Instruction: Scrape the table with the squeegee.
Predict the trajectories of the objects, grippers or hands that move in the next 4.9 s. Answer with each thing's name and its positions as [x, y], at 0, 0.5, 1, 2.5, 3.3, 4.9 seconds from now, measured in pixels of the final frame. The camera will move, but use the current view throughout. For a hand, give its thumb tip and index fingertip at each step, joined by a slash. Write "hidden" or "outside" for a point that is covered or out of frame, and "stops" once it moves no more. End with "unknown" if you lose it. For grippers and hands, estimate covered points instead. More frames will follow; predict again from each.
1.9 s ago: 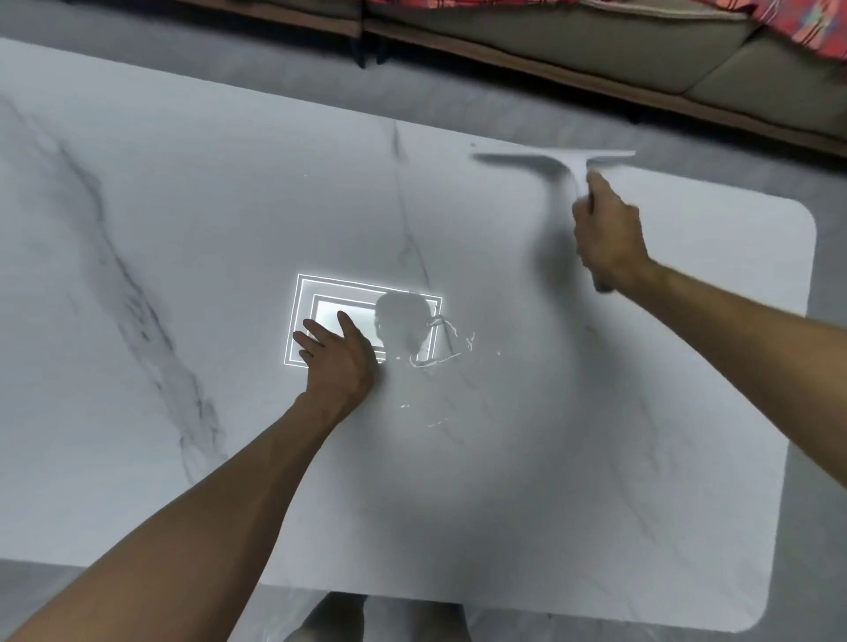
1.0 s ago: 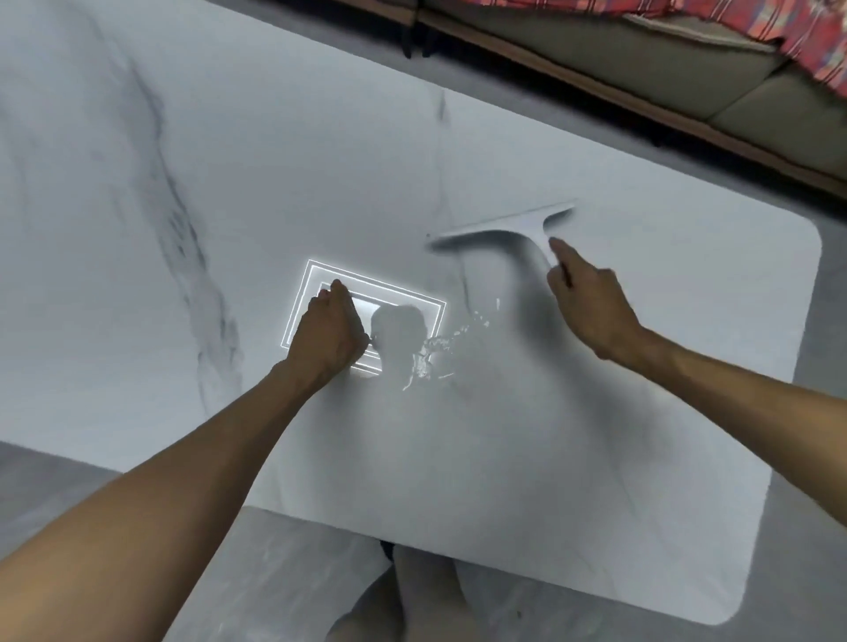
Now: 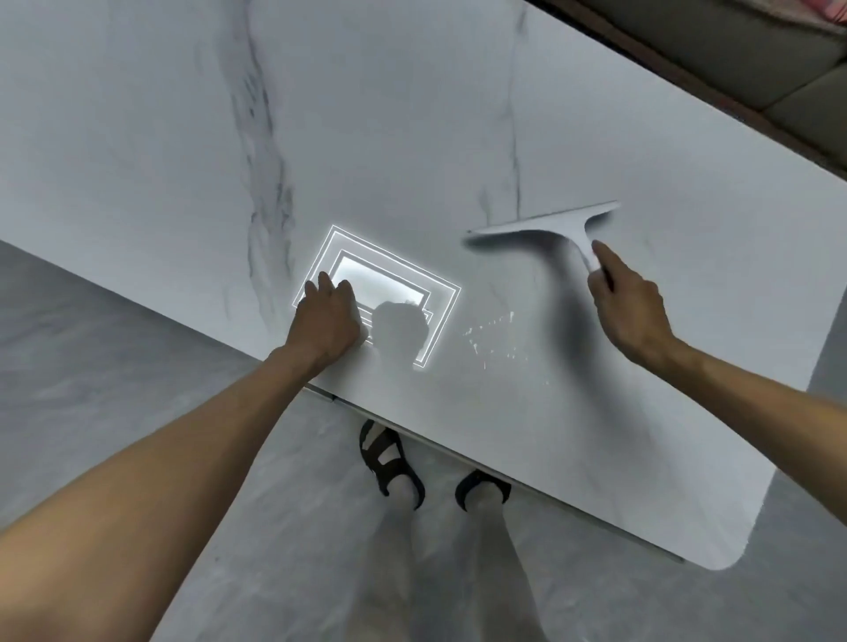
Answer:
white squeegee with grey handle: [581, 241] [566, 268] [442, 355] [637, 391] [686, 451] [695, 159]
left hand: [342, 318]/[342, 299] [329, 352]/[335, 325] [318, 362]/[322, 330] [486, 410]/[475, 379] [498, 405]/[469, 370] [534, 330]/[517, 292]
right hand: [599, 273]/[594, 241] [593, 308]/[588, 278] [481, 368]/[465, 334] [683, 399]/[661, 383] [726, 453]/[699, 435] [713, 178]/[697, 158]

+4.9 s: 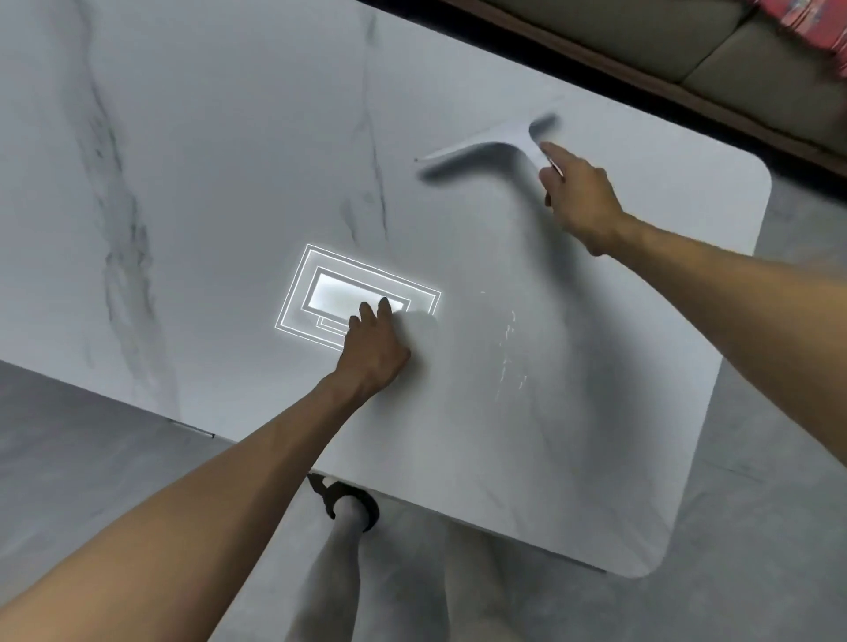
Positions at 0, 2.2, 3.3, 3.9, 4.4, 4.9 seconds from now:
white squeegee with grey handle: [529, 148] [684, 219] [757, 282] [733, 257] [684, 365] [589, 316]
left hand: [399, 342]/[386, 305] [528, 270]/[517, 223] unknown
right hand: [546, 166]/[536, 146] [709, 260]/[703, 227] [773, 303]/[761, 276] [703, 306]/[743, 265] [695, 384]/[684, 364] [605, 349]/[590, 321]

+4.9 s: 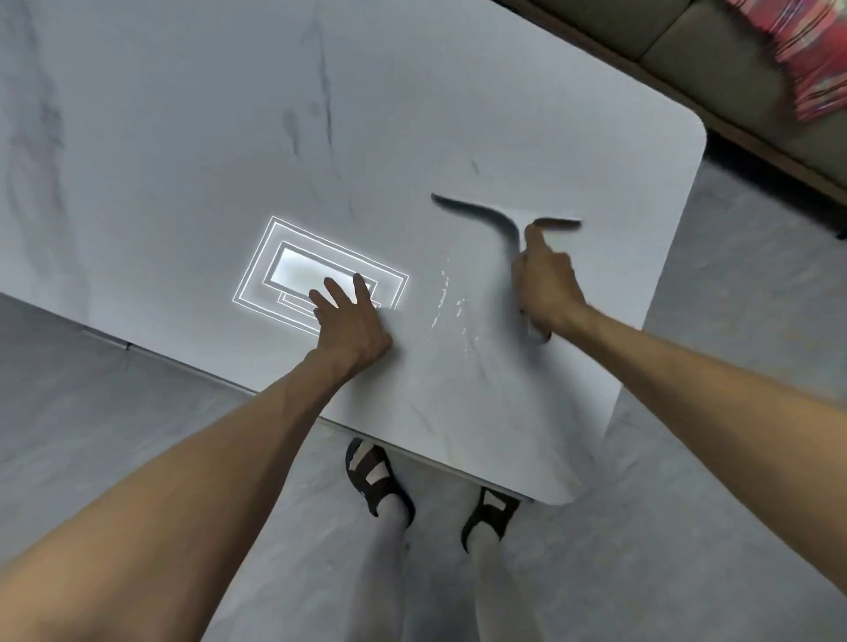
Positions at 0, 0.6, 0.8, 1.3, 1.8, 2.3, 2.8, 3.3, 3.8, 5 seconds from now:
white squeegee with grey handle: [524, 229] [590, 279] [542, 223] [506, 361] [383, 418] [535, 405] [531, 432] [525, 335] [599, 320] [671, 274]
left hand: [365, 321]/[347, 280] [339, 359]/[342, 331] [321, 369]/[318, 330] [327, 397]/[327, 362] [317, 410]/[312, 377] [413, 423]/[408, 377] [397, 396]/[389, 373] [422, 373]/[414, 346] [445, 334]/[428, 320] [460, 364]/[455, 336]
right hand: [536, 260]/[526, 237] [612, 309]/[594, 277] [557, 247]/[540, 225] [555, 382]/[525, 353] [423, 419]/[388, 399] [585, 409]/[551, 387] [564, 429]/[529, 409] [564, 338]/[540, 320] [638, 329]/[612, 307] [703, 300]/[687, 277]

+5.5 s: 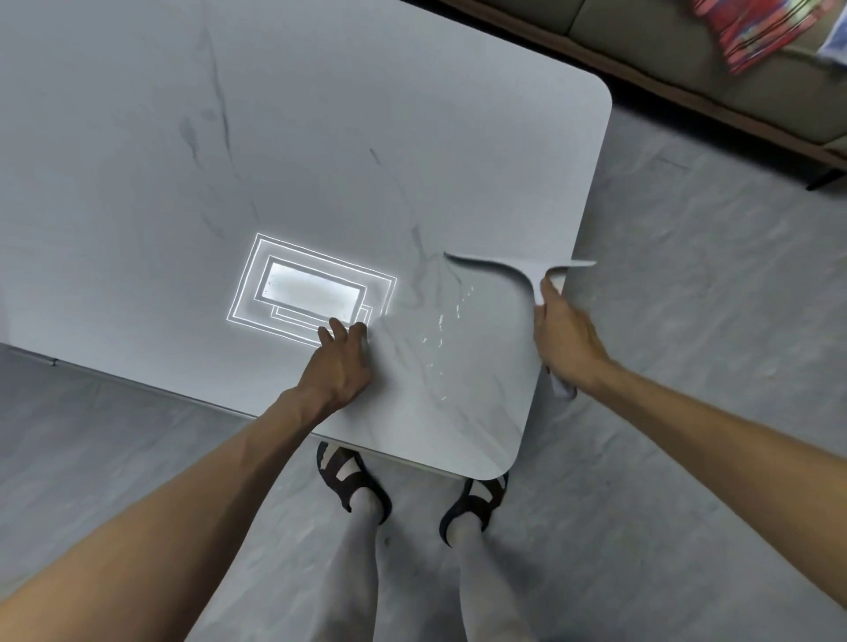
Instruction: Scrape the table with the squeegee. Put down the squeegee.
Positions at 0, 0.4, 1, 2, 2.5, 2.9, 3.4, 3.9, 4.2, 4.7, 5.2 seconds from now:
white squeegee with grey handle: [537, 279] [398, 249] [442, 370] [459, 352] [550, 299] [533, 416] outside outside outside outside outside
left hand: [352, 367]/[359, 334] [281, 353]/[280, 334] [232, 392]/[239, 363] [258, 386]/[261, 361] [350, 369]/[349, 349] outside unknown
right hand: [546, 310]/[535, 288] [408, 273]/[399, 247] [453, 379]/[435, 353] [488, 360]/[470, 338] [582, 333]/[587, 362] outside/[681, 628] outside outside outside outside outside

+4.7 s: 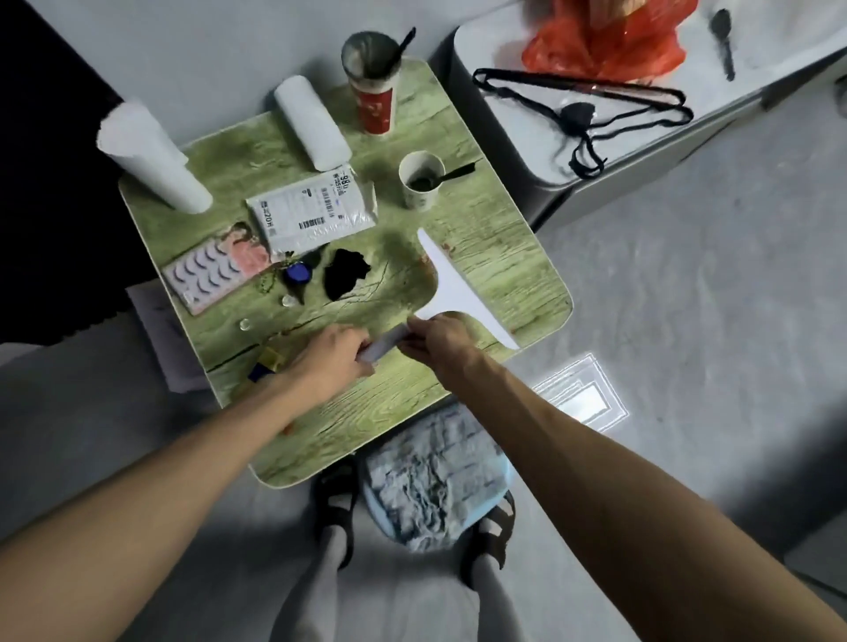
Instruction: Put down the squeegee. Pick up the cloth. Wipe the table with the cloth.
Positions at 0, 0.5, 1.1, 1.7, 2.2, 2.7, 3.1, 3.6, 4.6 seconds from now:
white squeegee with grey handle: [430, 310] [415, 321] [401, 312] [401, 312] [401, 312] hidden hidden hidden hidden
grey frayed cloth: [431, 477] [431, 477] [429, 466] [534, 505] outside outside outside outside outside
left hand: [372, 371]/[360, 362] [363, 360]/[366, 337] [417, 446]/[405, 413] [617, 563]/[614, 550] unknown
right hand: [407, 324]/[411, 330] [403, 339]/[398, 347] [458, 493]/[460, 476] outside/[614, 583] unknown

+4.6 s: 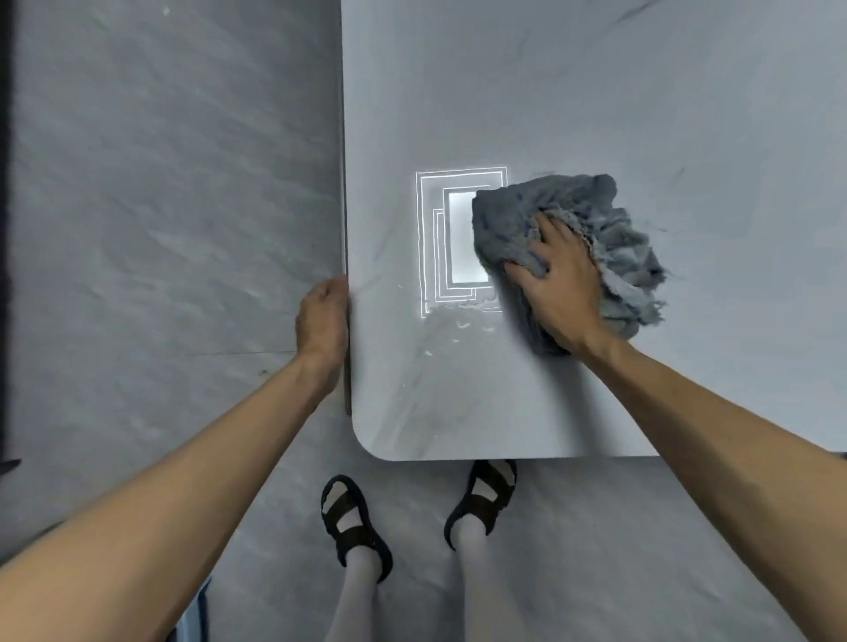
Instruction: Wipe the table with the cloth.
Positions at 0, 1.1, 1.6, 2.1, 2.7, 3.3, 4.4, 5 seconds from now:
grey frayed cloth: [566, 258] [443, 287] [488, 339] [784, 359] [516, 342] [530, 403] [828, 390] [563, 368]
left hand: [341, 286]/[348, 297] [334, 286]/[349, 293] [423, 342]/[400, 312] [475, 343]/[453, 323] [348, 368]/[333, 343] [471, 409]/[446, 374] [595, 387]/[549, 358] [457, 363]/[431, 329]
right hand: [510, 260]/[517, 243] [371, 304]/[402, 264] [458, 405]/[437, 364] [730, 336]/[761, 324] [447, 338]/[470, 313] [524, 465]/[507, 422] [831, 401]/[838, 354] [519, 386]/[515, 339]

